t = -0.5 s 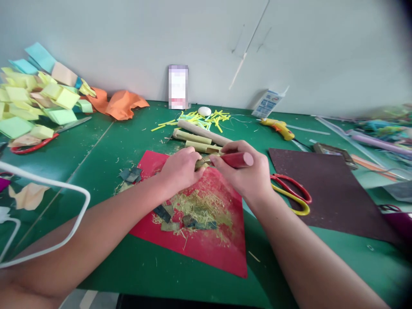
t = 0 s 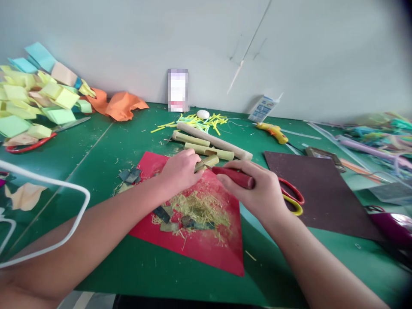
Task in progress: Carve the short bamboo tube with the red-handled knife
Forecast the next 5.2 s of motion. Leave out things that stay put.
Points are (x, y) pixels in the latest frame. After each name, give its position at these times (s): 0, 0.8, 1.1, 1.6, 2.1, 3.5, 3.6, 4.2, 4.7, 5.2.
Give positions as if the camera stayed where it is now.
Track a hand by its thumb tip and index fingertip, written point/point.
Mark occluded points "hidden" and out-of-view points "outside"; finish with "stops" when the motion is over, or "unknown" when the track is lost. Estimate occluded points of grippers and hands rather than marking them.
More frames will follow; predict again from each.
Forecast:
red-handled carving knife: (230, 176) (230, 184) (236, 178) (235, 161) (253, 144) (240, 156) (238, 157) (243, 158) (240, 158) (228, 158)
left hand: (203, 169)/(197, 167) (201, 172)/(199, 169) (201, 173)/(200, 170) (202, 174)/(201, 170) (203, 175)/(204, 167) (199, 173)/(209, 148) (200, 173)/(209, 148) (200, 174)/(209, 149) stops
right hand: (221, 175)/(224, 169) (223, 184)/(218, 174) (230, 173)/(226, 173) (212, 163)/(215, 166) (228, 148)/(228, 146) (214, 154)/(217, 157) (212, 156)/(216, 158) (217, 153)/(217, 157) (215, 154)/(215, 158) (207, 157)/(215, 163)

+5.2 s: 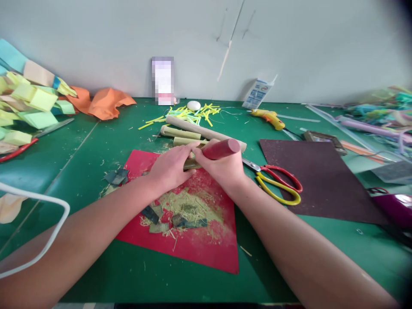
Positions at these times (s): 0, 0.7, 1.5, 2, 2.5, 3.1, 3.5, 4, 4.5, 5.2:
red-handled carving knife: (217, 150) (214, 148) (211, 151) (193, 156) (177, 159) (167, 168) (157, 154) (165, 159) (173, 162) (165, 150)
short green bamboo tube: (191, 164) (189, 164) (181, 166) (185, 171) (195, 175) (193, 175) (187, 174) (190, 176) (193, 176) (190, 172)
left hand: (192, 168)/(200, 145) (193, 166)/(190, 162) (194, 162)/(199, 136) (197, 164)/(198, 163) (192, 166)/(194, 166) (193, 166)/(190, 174) (187, 157)/(183, 169) (192, 160)/(186, 172) (196, 163)/(188, 172) (192, 158)/(183, 169)
right hand: (195, 150)/(205, 157) (192, 148)/(198, 158) (191, 154)/(202, 164) (202, 170)/(205, 164) (196, 181)/(202, 175) (191, 180)/(197, 175) (188, 183)/(194, 175) (188, 184)/(192, 176) (189, 180)/(193, 177) (189, 179)/(196, 176)

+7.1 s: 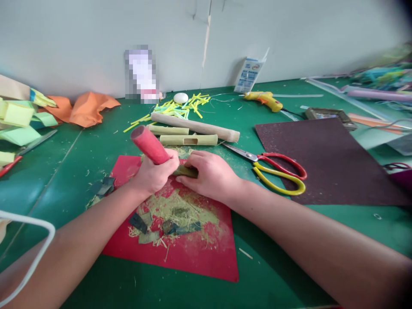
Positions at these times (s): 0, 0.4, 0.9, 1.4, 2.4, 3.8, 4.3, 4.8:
red-handled carving knife: (153, 149) (155, 148) (159, 148) (151, 146) (165, 151) (154, 145) (157, 145) (163, 150)

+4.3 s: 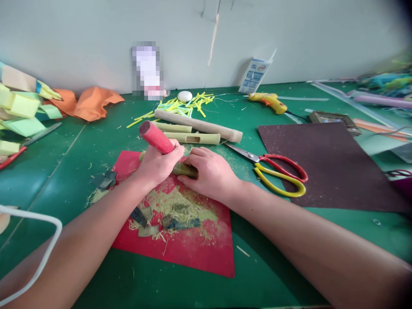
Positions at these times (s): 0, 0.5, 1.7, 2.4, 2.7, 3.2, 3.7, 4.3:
red-handled carving knife: (160, 141) (166, 146) (153, 142) (164, 147) (165, 147) (157, 138) (159, 144) (153, 137)
left hand: (182, 149)/(175, 160) (184, 153)/(176, 163) (183, 155)/(169, 165) (186, 151)/(179, 161) (186, 151)/(179, 161) (179, 156)/(167, 164) (183, 150)/(174, 161) (181, 155)/(170, 163)

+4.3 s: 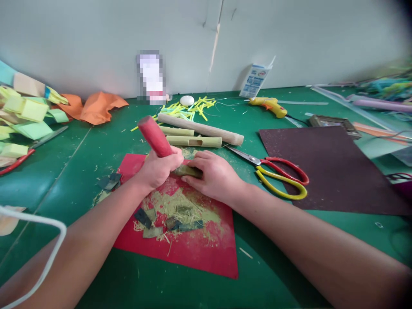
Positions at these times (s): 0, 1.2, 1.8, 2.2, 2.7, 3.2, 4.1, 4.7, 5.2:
red-handled carving knife: (158, 141) (165, 148) (166, 140) (166, 148) (167, 148) (165, 150) (164, 156) (165, 149) (164, 148)

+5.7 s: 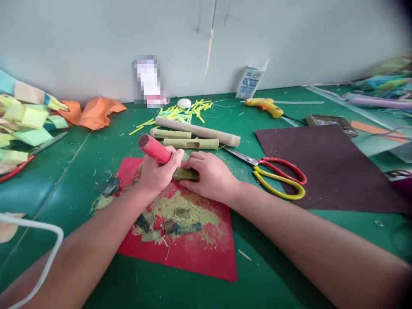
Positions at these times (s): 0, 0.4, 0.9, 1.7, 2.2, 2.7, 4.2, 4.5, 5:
red-handled carving knife: (157, 151) (141, 176) (146, 155) (154, 157) (167, 165) (157, 158) (153, 146) (159, 151) (160, 154)
short green bamboo tube: (179, 173) (179, 172) (178, 170) (180, 171) (188, 172) (181, 174) stops
left hand: (180, 151)/(175, 166) (172, 155)/(172, 167) (173, 148)/(173, 165) (180, 152)/(176, 166) (187, 159)/(179, 171) (182, 155)/(176, 169) (180, 158)/(170, 169) (182, 154)/(175, 167) (182, 154)/(177, 166)
right hand: (182, 182)/(187, 175) (185, 178)/(186, 172) (188, 176)/(183, 168) (188, 176)/(184, 169) (185, 175)/(189, 174) (185, 180)/(186, 175) stops

